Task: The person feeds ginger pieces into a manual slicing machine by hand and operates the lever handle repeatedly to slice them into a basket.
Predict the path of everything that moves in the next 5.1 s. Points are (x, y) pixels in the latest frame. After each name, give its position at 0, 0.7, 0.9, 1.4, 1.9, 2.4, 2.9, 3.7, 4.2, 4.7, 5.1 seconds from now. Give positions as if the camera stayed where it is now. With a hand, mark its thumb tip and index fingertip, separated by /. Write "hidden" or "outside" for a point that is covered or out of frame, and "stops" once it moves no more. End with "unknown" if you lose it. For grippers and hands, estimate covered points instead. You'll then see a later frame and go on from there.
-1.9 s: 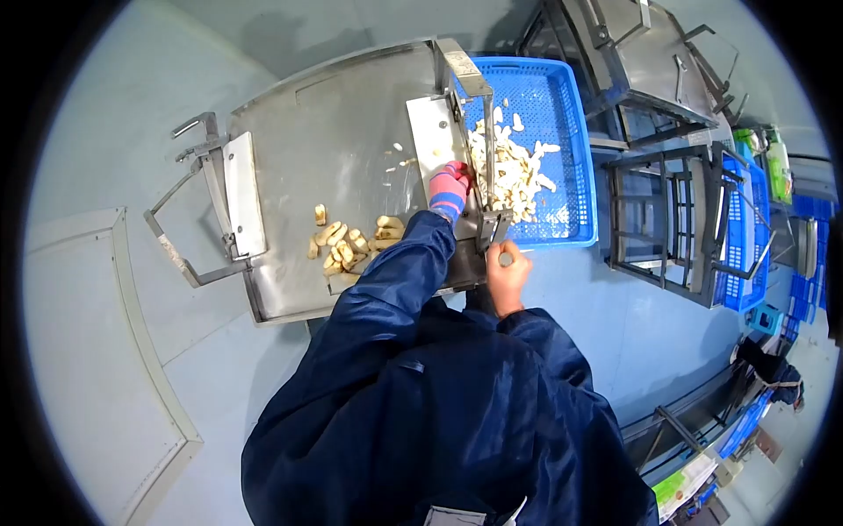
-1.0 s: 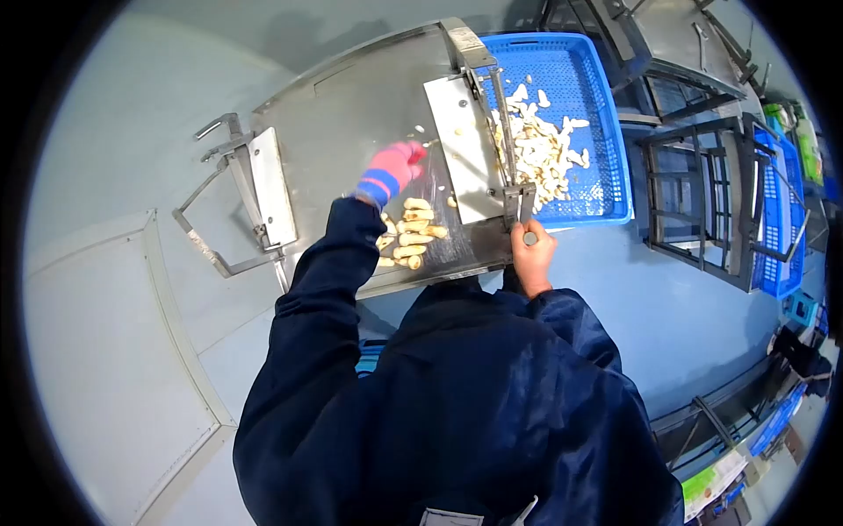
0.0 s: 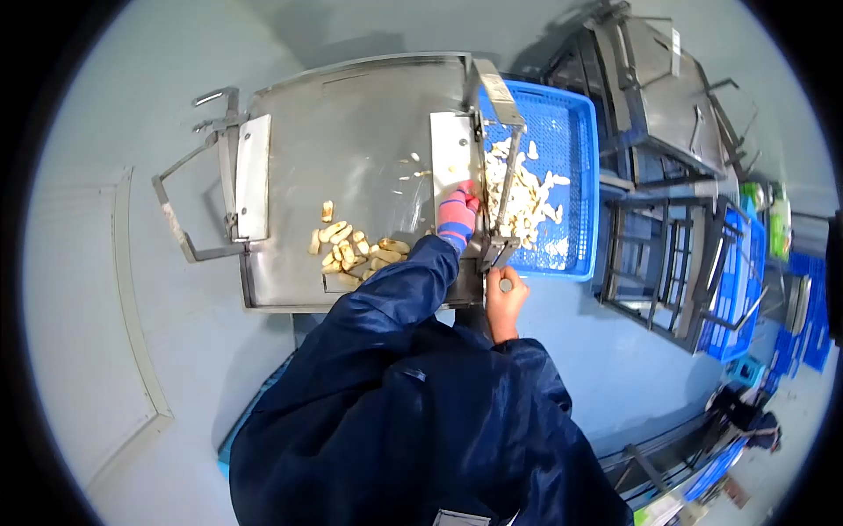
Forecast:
short ginger piece: (327, 210) (327, 210) (327, 210) (327, 210) (327, 210) (327, 210) (408, 185) (480, 196) (483, 196) hidden hidden
left hand: (475, 201)/(471, 184) (476, 202)/(475, 184) (478, 202)/(478, 185) (475, 200)/(475, 188) (478, 186)/(475, 182) (491, 185)/(493, 180) (409, 191)/(402, 179) (476, 205)/(477, 190) (478, 203)/(477, 190) (478, 203)/(479, 191) (486, 190)/(490, 183)

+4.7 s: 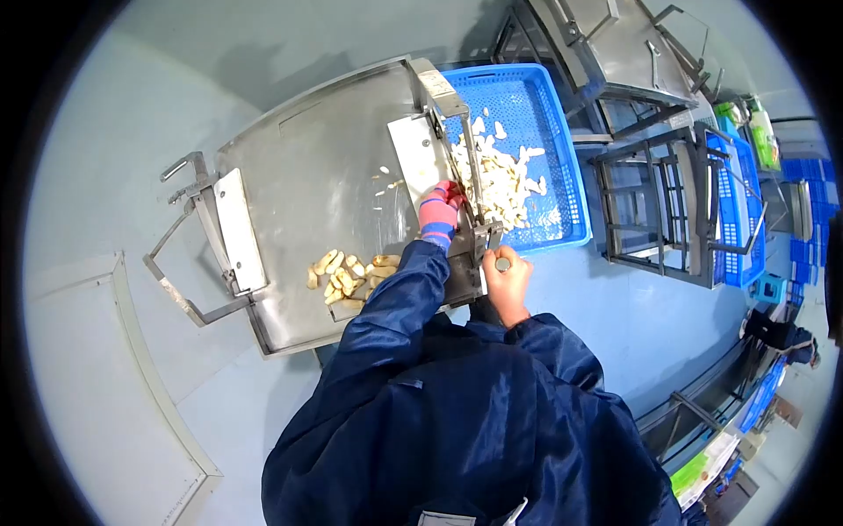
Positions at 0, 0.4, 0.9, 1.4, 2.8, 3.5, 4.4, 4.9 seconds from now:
peeled ginger piece: (386, 260) (386, 260) (393, 261) (428, 191) (457, 187) (462, 185) hidden hidden
peeled ginger piece: (335, 263) (335, 263) (335, 263) (335, 263) (335, 263) (335, 263) (338, 258) (407, 216)
long ginger piece: (325, 260) (325, 260) (325, 260) (325, 260) (325, 260) (325, 260) (374, 221) (403, 199)
left hand: (456, 198)/(454, 186) (459, 183)/(461, 176) (384, 266)/(385, 249) (429, 205)/(418, 192) (450, 198)/(446, 179) (453, 195)/(452, 183) (338, 248)/(333, 235) (406, 205)/(409, 196)

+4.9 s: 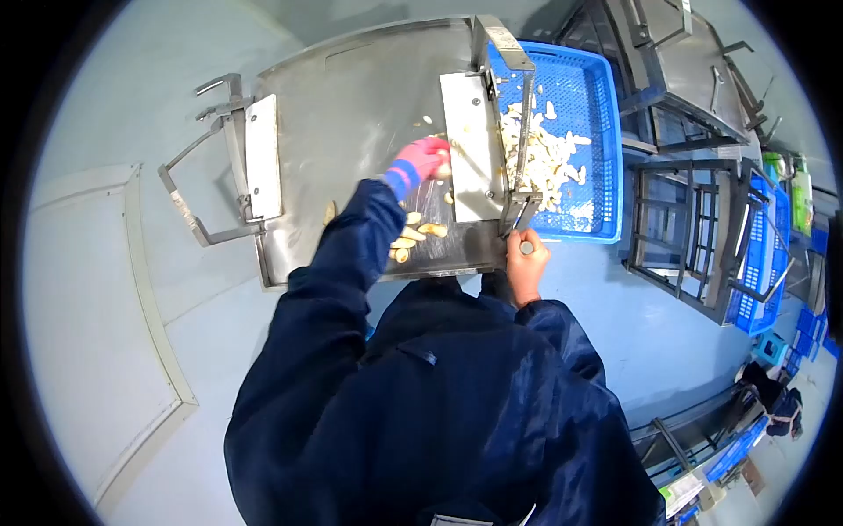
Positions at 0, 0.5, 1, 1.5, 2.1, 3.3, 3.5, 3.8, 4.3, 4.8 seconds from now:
peeled ginger piece: (443, 170) (495, 162) (497, 154) (495, 149) hidden hidden hidden hidden hidden hidden
long ginger piece: (441, 153) (437, 134) (437, 134) (437, 134) (437, 134) (487, 154) (497, 157) stops
left hand: (444, 157)/(448, 149) (493, 170)/(489, 154) (495, 165)/(489, 150) (494, 158)/(492, 145) (493, 159)/(493, 148) (482, 160)/(481, 152) (490, 165)/(488, 147) stops

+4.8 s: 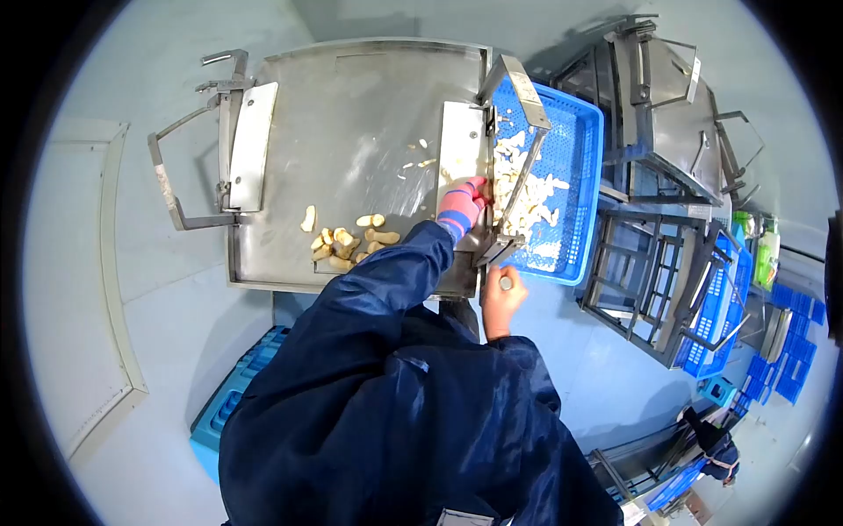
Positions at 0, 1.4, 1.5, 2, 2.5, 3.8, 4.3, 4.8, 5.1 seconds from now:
peeled ginger piece: (383, 237) (447, 196) (470, 193) (480, 185) (484, 184) hidden hidden hidden hidden
peeled ginger piece: (370, 220) (370, 220) (370, 220) (370, 220) (370, 220) (370, 220) (370, 220) (370, 220) (422, 193)
left hand: (481, 200)/(483, 182) (448, 199)/(454, 199) (469, 178)/(471, 178) (479, 201)/(476, 176) (481, 200)/(481, 175) (484, 192)/(486, 179) (482, 190)/(483, 182) (399, 205)/(389, 189) (427, 201)/(428, 189)

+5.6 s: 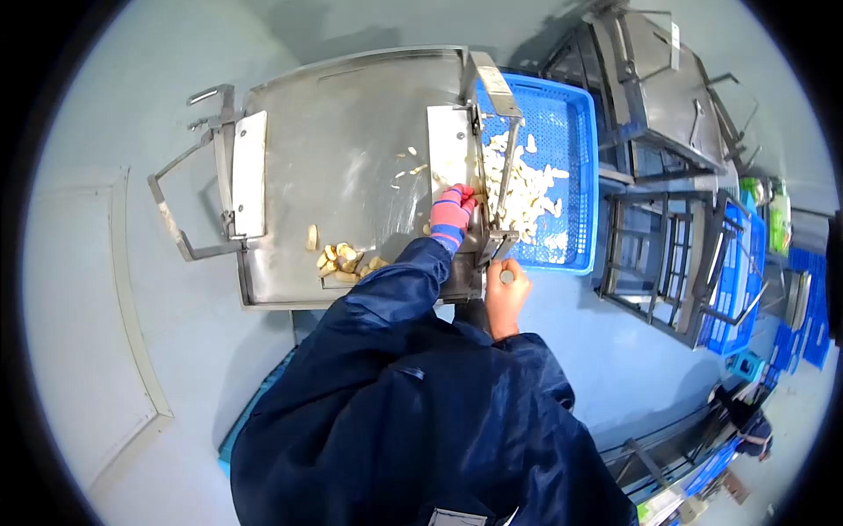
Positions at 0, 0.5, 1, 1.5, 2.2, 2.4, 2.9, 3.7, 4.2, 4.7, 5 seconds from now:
peeled ginger piece: (345, 251) (345, 251) (345, 251) (345, 251) (345, 251) (345, 251) (468, 188) (475, 185) (480, 185) (481, 185) hidden
left hand: (472, 201)/(469, 192) (475, 198)/(471, 179) (471, 200)/(475, 184) (477, 193)/(474, 182) (491, 186)/(494, 176) (398, 227)/(404, 210) (469, 192)/(463, 181) (475, 199)/(471, 178) (470, 193)/(475, 179) stops

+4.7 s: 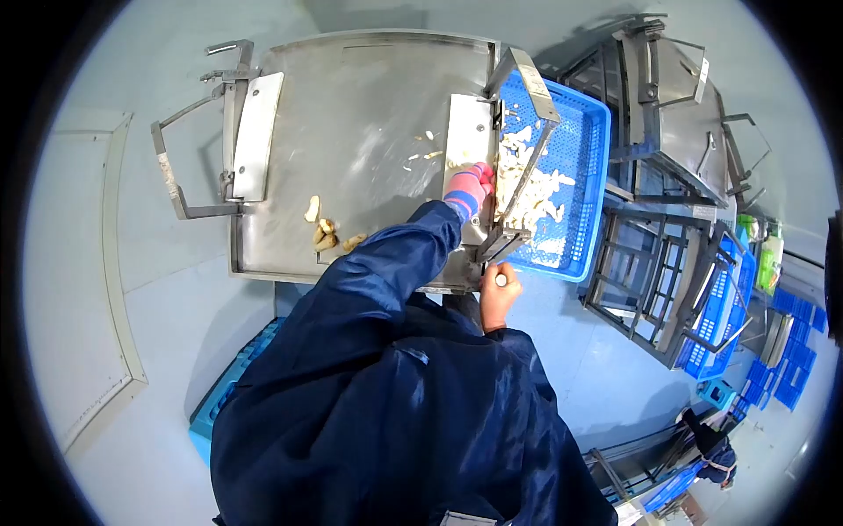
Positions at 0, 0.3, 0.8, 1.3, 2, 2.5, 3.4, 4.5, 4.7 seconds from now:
curved ginger piece: (312, 208) (312, 208) (312, 208) (486, 179) (491, 188) (491, 186) hidden hidden hidden
small ginger piece: (327, 226) (327, 226) (327, 226) (327, 226) (327, 226) (327, 226) (327, 226) (333, 201) (449, 173)
left hand: (488, 188)/(489, 177) (486, 185)/(487, 175) (438, 191)/(436, 171) (484, 188)/(482, 172) (480, 202)/(484, 181) (483, 197)/(485, 177) (486, 195)/(488, 180) (344, 203)/(339, 189) (444, 177)/(450, 170)

